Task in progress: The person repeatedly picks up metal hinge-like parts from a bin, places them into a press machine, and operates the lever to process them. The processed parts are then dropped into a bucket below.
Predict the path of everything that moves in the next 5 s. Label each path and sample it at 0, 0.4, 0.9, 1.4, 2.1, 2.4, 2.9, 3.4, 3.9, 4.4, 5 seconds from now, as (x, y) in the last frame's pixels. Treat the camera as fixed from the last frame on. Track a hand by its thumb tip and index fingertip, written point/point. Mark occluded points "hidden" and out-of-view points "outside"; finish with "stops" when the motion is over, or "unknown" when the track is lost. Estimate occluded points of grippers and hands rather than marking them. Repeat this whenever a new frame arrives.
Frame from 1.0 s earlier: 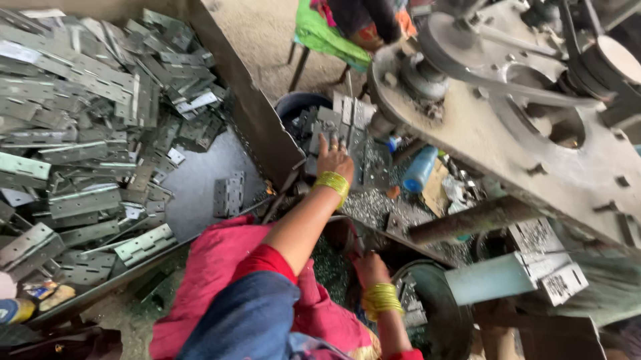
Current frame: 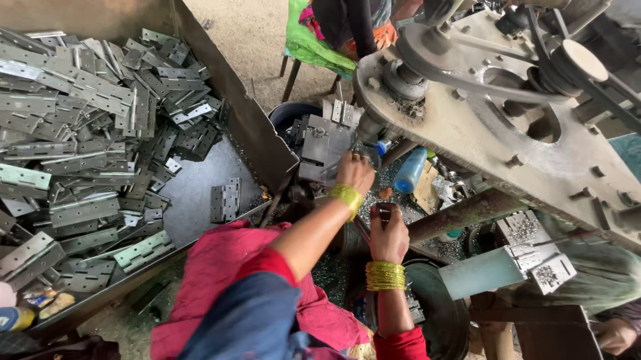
red metal press lever: (381, 212) (367, 216) (354, 246) (360, 238) (351, 252) (359, 236) (355, 243) (348, 243) (352, 233) (346, 253) (346, 251)
steel hinge: (363, 152) (336, 170) (331, 161) (332, 141) (327, 141) hidden hidden hidden hidden hidden hidden
steel hinge: (219, 203) (219, 203) (219, 203) (219, 203) (219, 203) (219, 203) (214, 214) (309, 202) (329, 169) (331, 164) (331, 159)
left hand: (362, 172)/(361, 175) (337, 195)/(333, 193) (337, 183)/(333, 183) (336, 176)/(334, 168) (341, 164)/(336, 160) (273, 195)/(274, 183) (206, 212)/(210, 205) (292, 199)/(304, 195) (338, 195)/(335, 189) (336, 188)/(332, 189) (341, 183)/(338, 173)
right hand: (375, 210)/(384, 209) (363, 218)/(375, 212) (352, 254)/(363, 254) (352, 251)/(361, 252) (344, 266)/(355, 267) (357, 251)/(368, 244) (350, 258)/(363, 251) (342, 250)/(356, 243) (343, 243)/(359, 238) (344, 257)/(354, 253) (348, 260)/(358, 260)

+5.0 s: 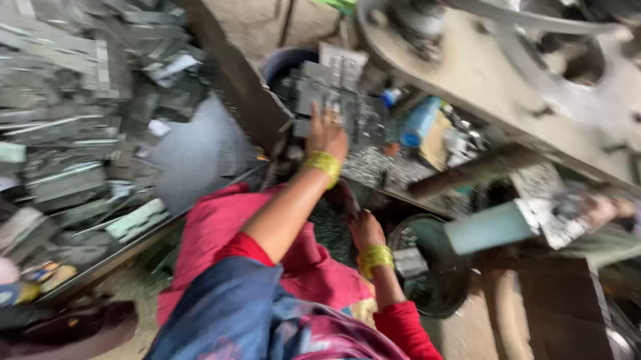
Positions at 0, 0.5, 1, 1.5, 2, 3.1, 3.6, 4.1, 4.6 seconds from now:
red metal press lever: (352, 206) (356, 203) (361, 194) (361, 199) (372, 183) (366, 179) (352, 210) stops
steel hinge: (332, 110) (330, 100) (328, 97) (329, 90) (327, 105) (335, 115) (334, 110) (334, 102) (326, 99)
left hand: (344, 136)/(341, 125) (337, 127)/(334, 118) (335, 125)/(335, 117) (341, 114)/(337, 104) (335, 134)/(335, 116) (344, 141)/(337, 133) (347, 136)/(333, 132) (340, 132)/(333, 132) (333, 127)/(334, 118)
right hand: (353, 215)/(364, 214) (351, 212)/(362, 211) (354, 212)/(364, 210) (355, 212)/(366, 209) (369, 193)/(385, 181) (370, 179)/(374, 175) (345, 219)/(356, 216) stops

